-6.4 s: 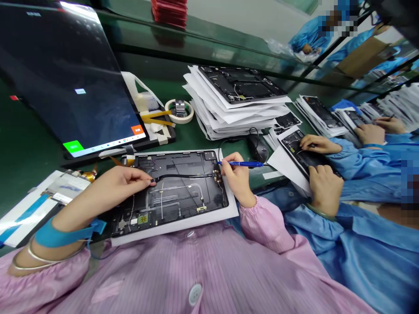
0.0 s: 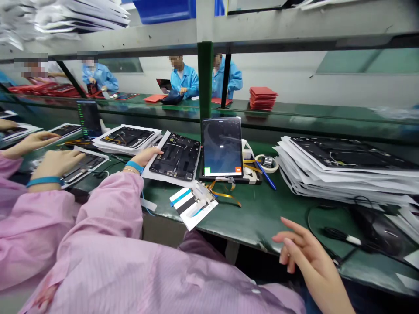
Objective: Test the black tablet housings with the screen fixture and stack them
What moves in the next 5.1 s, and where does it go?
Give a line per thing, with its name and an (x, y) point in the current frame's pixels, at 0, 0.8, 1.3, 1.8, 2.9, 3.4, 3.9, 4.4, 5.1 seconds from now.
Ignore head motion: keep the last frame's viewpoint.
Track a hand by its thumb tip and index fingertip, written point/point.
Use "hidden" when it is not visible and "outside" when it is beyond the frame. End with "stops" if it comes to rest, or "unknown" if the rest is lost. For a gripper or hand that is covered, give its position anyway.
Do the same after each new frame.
black tablet housing on white sheet: (175, 158) (179, 161) (187, 162) stops
black tablet housing on white sheet: (350, 154) (350, 154) (350, 154) (350, 154) (353, 153) (335, 199) (310, 264) (320, 269) (264, 227)
orange flex cable: (227, 201) (227, 201) (227, 201) (227, 201) (227, 201) (227, 201) (227, 201) (230, 202) (237, 203)
left hand: (165, 152)/(165, 153) (166, 161)/(169, 157) (219, 215)/(222, 196) (350, 185)/(339, 174) (328, 150)/(339, 149) unknown

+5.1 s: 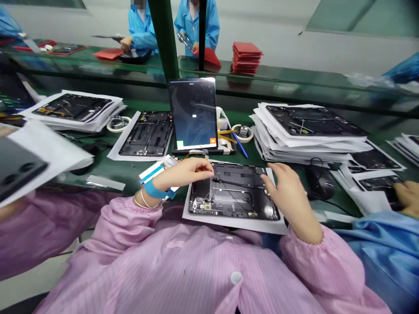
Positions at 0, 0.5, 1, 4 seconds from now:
black tablet housing on white sheet: (234, 191) (238, 212) stops
black tablet housing with dark gray back on white sheet: (18, 167) (18, 167) (18, 167) (190, 230)
orange flex cable: (208, 173) (183, 165) (201, 171) (201, 171)
left hand: (213, 175)/(212, 178) (205, 181)/(210, 183) (169, 218)/(176, 223) (48, 279)/(135, 243)
right hand: (260, 175)/(259, 167) (221, 191)/(217, 184) (225, 197)/(221, 190) unknown

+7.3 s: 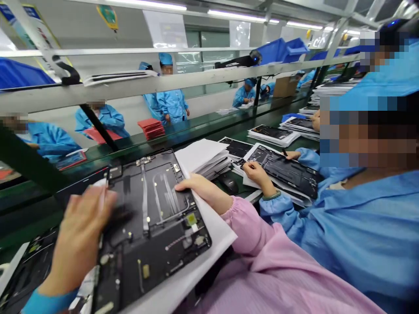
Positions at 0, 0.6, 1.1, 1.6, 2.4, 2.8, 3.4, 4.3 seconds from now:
black tablet housing with dark gray back on white sheet: (151, 227) (191, 153) (187, 155) stops
black cable with plug: hidden hidden (208, 219) (208, 219) (203, 214) (203, 210) (206, 216) (204, 212)
left hand: (108, 223)/(129, 202) (128, 246)/(126, 215) (159, 269)/(159, 232) (177, 209)/(174, 208) (178, 207)/(178, 209) (180, 206)/(183, 207) (185, 207)/(188, 211) (183, 207)/(185, 207)
right hand: (178, 189)/(179, 182) (192, 151)/(196, 147) (214, 178)/(207, 175) (220, 232)/(211, 224) (209, 214)/(207, 217) (207, 211)/(205, 214) (210, 221)/(208, 222) (210, 212)/(208, 215)

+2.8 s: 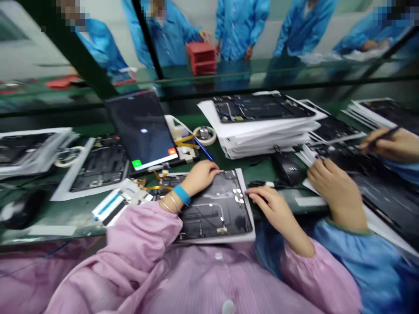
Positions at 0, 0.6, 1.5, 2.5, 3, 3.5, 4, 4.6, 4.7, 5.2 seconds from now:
black cable with plug: (249, 192) (251, 202) (248, 195) (243, 191) (243, 191) (253, 203) (253, 203) (259, 205) (258, 205) (257, 200)
left hand: (216, 169)/(218, 171) (223, 175)/(223, 178) (221, 173)/(220, 172) (220, 167)/(219, 170) (221, 168)/(216, 171) (219, 166)/(218, 169) (219, 167)/(214, 165) (221, 170)/(211, 173) (221, 168)/(211, 174) (185, 174)/(185, 173)
right hand: (249, 192)/(243, 192) (248, 203)/(244, 203) (251, 194)/(247, 195) (249, 194)/(245, 191) (246, 197)/(240, 192) (250, 196)/(241, 185) (258, 231)/(262, 233) (264, 212)/(257, 205) (263, 210)/(256, 204) (256, 202)/(254, 196)

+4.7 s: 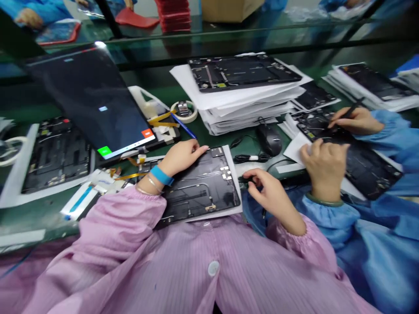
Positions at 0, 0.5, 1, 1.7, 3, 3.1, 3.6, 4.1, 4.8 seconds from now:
orange flex cable: (131, 176) (131, 176) (142, 179) (140, 183) (142, 186) (144, 185) (150, 179) (130, 183) (130, 183)
black cable with plug: (246, 180) (245, 175) (258, 167) (258, 167) (258, 167) (258, 167) (251, 179) (245, 190) (240, 175)
left hand: (207, 147)/(197, 155) (167, 158)/(167, 157) (156, 179)/(158, 181) (154, 182)/(159, 182) (159, 185)/(160, 186) (158, 185)/(160, 186) (158, 184)/(160, 179) (209, 154)/(204, 153) (210, 150)/(205, 153)
right hand: (251, 184)/(244, 179) (244, 177)/(242, 171) (169, 181)/(165, 181) (166, 183)/(165, 180) (170, 182)/(167, 184) (171, 181)/(168, 183) (205, 163)/(197, 156) (243, 193)/(240, 184) (238, 177)/(241, 173)

